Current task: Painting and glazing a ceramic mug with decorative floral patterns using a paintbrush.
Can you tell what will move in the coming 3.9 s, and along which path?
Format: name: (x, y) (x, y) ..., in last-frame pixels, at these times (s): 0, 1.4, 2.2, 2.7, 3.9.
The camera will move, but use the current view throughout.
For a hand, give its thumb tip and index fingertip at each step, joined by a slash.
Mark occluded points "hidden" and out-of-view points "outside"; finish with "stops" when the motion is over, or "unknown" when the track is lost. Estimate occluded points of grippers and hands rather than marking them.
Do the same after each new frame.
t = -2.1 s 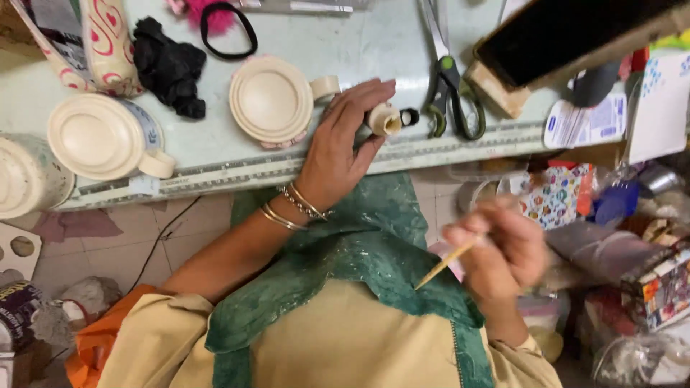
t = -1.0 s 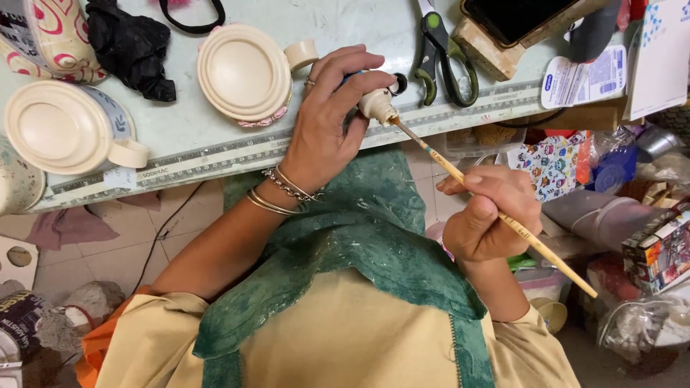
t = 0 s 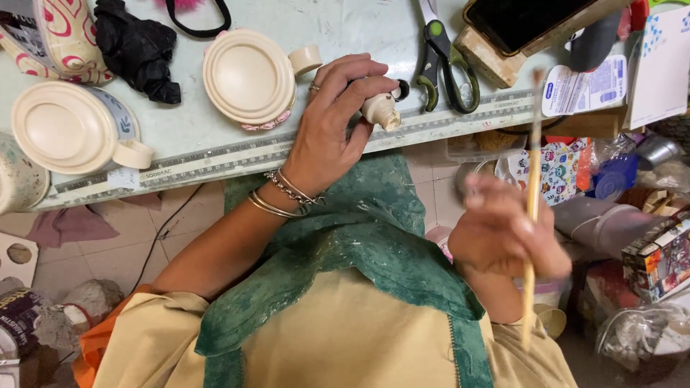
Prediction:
wooden-handled paintbrush: (533, 205) (481, 48) (525, 204) (446, 206) (420, 165)
small cream paint bottle: (381, 110) (369, 95) (368, 103) stops
left hand: (358, 117)/(391, 85) (369, 113)/(374, 61) (368, 108)/(376, 73) (363, 113)/(377, 75) (369, 111)/(383, 77)
right hand: (512, 232)/(517, 218) (448, 19)/(443, 43) (533, 218)/(529, 213) (436, 208)/(433, 193) (400, 144)/(395, 134)

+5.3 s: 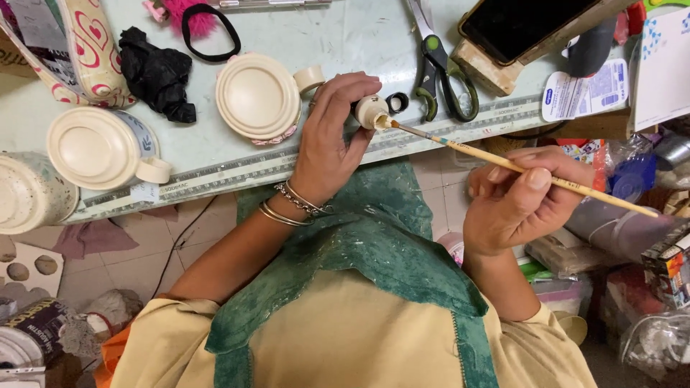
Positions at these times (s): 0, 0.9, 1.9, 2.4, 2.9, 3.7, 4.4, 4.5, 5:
wooden-handled paintbrush: (520, 168) (569, 165) (407, 254) (365, 228) (377, 229) (374, 218) (400, 210) (410, 210) (398, 214)
cream mug with pink floral decoration: (259, 99) (259, 99) (274, 145) (288, 149) (284, 150) stops
small cream paint bottle: (372, 112) (348, 95) stops
left hand: (368, 124)/(376, 88) (358, 158)/(320, 107) (230, 152)/(272, 104) (250, 147)/(287, 129) (249, 147)/(286, 132) (245, 144)/(282, 135) (242, 143)/(288, 122) (242, 144)/(289, 122) (235, 144)/(285, 114)
right hand: (544, 172)/(529, 170) (584, 205)/(579, 171) (397, 252)/(391, 237) (348, 221)/(348, 215) (357, 233)/(351, 218) (349, 214)/(345, 203) (371, 200)/(371, 185) (381, 196)/(383, 184) (375, 207)/(378, 198)

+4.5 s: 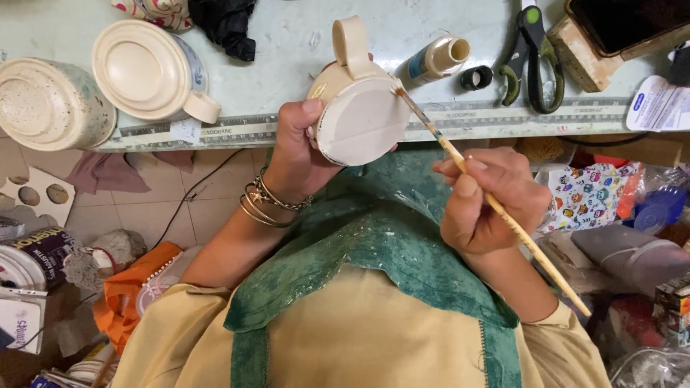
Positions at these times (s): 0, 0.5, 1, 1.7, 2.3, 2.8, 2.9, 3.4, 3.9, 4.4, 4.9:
wooden-handled paintbrush: (491, 200) (471, 203) (480, 224) (478, 216) (440, 221) (454, 224) (449, 225) (455, 235) (456, 215) (449, 193) (436, 188)
right hand: (459, 180)/(462, 167) (446, 191)/(450, 182) (447, 211)/(449, 207) (447, 200)/(437, 191) (412, 213)/(405, 203) (419, 210)/(412, 205) (417, 209)/(413, 205) (416, 214)/(406, 209) (430, 204)/(421, 193) (422, 181)/(411, 167) (420, 179)/(411, 173)

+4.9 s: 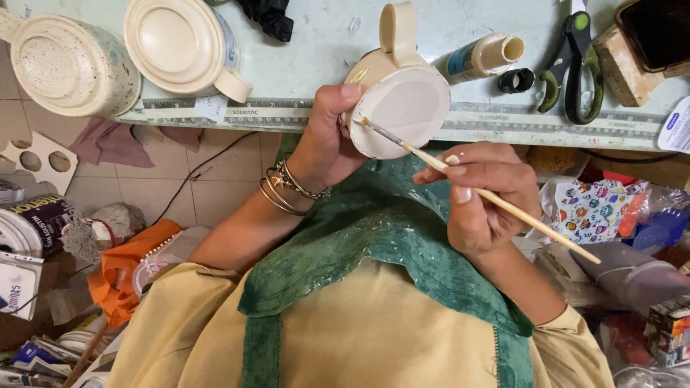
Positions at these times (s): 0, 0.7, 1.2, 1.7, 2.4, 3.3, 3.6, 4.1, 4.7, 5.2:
wooden-handled paintbrush: (479, 191) (486, 200) (537, 216) (544, 238) (487, 215) (530, 248) (501, 237) (508, 238) (523, 228) (634, 170)
left hand: (355, 86)/(408, 75) (356, 89)/(407, 73) (354, 89)/(406, 71) (353, 88)/(406, 70) (354, 79)/(401, 84) (352, 85)/(413, 52) (371, 83)/(434, 46) (356, 80)/(416, 36) (345, 79)/(403, 64) (345, 84)/(399, 60)
right hand: (463, 180)/(454, 173) (467, 181)/(460, 171) (520, 193)/(524, 188) (518, 204)/(510, 199) (449, 195)/(440, 190) (487, 218)/(479, 205) (476, 205)/(481, 218) (490, 208)/(485, 208) (473, 211)/(476, 205) (635, 155)/(612, 161)

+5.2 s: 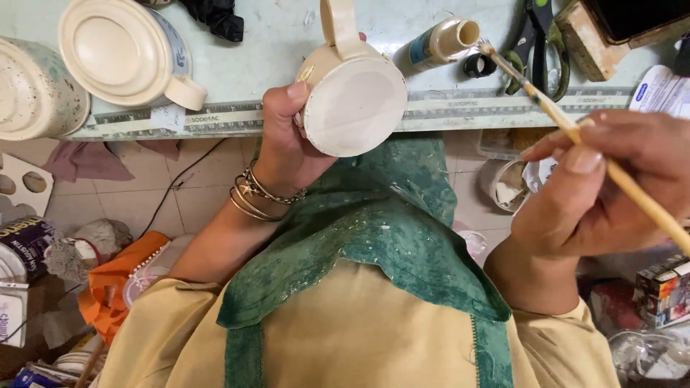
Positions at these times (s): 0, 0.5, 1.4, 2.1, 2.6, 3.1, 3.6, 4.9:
wooden-handled paintbrush: (593, 153) (577, 123) (447, 189) (477, 203) (454, 226) (493, 227) (473, 238) (479, 224)
right hand: (592, 138)/(572, 145) (549, 95)/(551, 88) (426, 184)/(421, 165) (442, 184)/(433, 172) (412, 205)/(404, 188) (435, 194)/(427, 188) (431, 206)/(423, 199) (446, 210)/(448, 193)

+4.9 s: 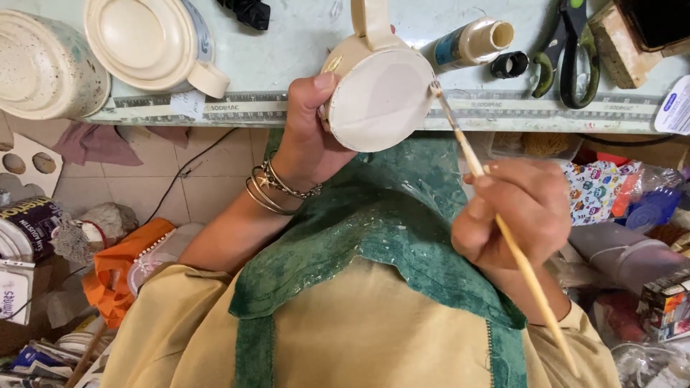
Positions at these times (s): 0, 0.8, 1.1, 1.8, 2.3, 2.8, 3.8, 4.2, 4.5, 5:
wooden-handled paintbrush: (503, 228) (529, 212) (477, 227) (650, 55) (616, 0) (639, 56) (524, 212) (520, 199) (515, 134) (528, 115)
cream mug with pink floral decoration: (377, 94) (377, 91) (377, 92) (375, 90) (373, 90) (373, 90) (378, 90) (374, 96) (356, 89) (359, 93)
left hand: (327, 79)/(382, 54) (326, 78)/(384, 53) (329, 78)/(382, 57) (321, 74)/(378, 45) (318, 78)/(379, 49) (321, 76)/(377, 49) (328, 75)/(381, 53) (333, 86)/(370, 61) stops
right hand: (470, 212)/(471, 195) (496, 174)/(487, 163) (462, 203)/(456, 201) outside/(659, 52) (529, 6)/(529, 15) outside/(667, 107) (497, 196)/(486, 189) (505, 190)/(504, 172) (547, 161)/(524, 153) (559, 151)/(557, 144)

